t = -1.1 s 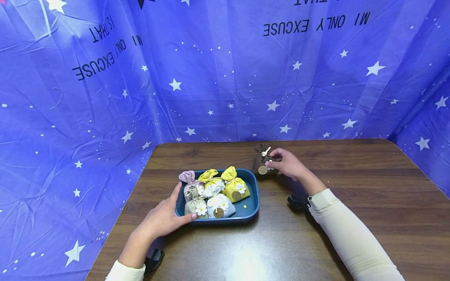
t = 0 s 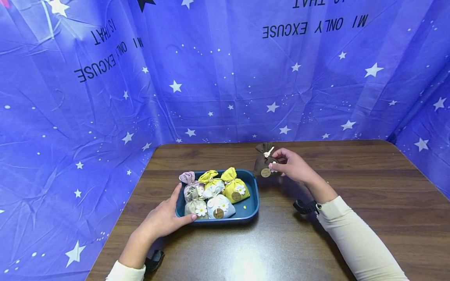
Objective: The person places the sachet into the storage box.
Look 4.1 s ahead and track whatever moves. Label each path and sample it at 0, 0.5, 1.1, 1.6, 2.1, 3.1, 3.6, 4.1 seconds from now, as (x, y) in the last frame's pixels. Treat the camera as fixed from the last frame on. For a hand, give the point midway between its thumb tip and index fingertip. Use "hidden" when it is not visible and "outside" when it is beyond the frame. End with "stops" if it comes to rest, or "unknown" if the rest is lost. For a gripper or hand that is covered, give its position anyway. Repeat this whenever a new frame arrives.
dark brown sachet: (266, 163) (260, 165) (248, 175) (242, 179) (238, 186) (234, 196) (236, 201) (240, 203)
right hand: (271, 163) (265, 165) (253, 174) (246, 177) (240, 182) (236, 195) (241, 203) (251, 195)

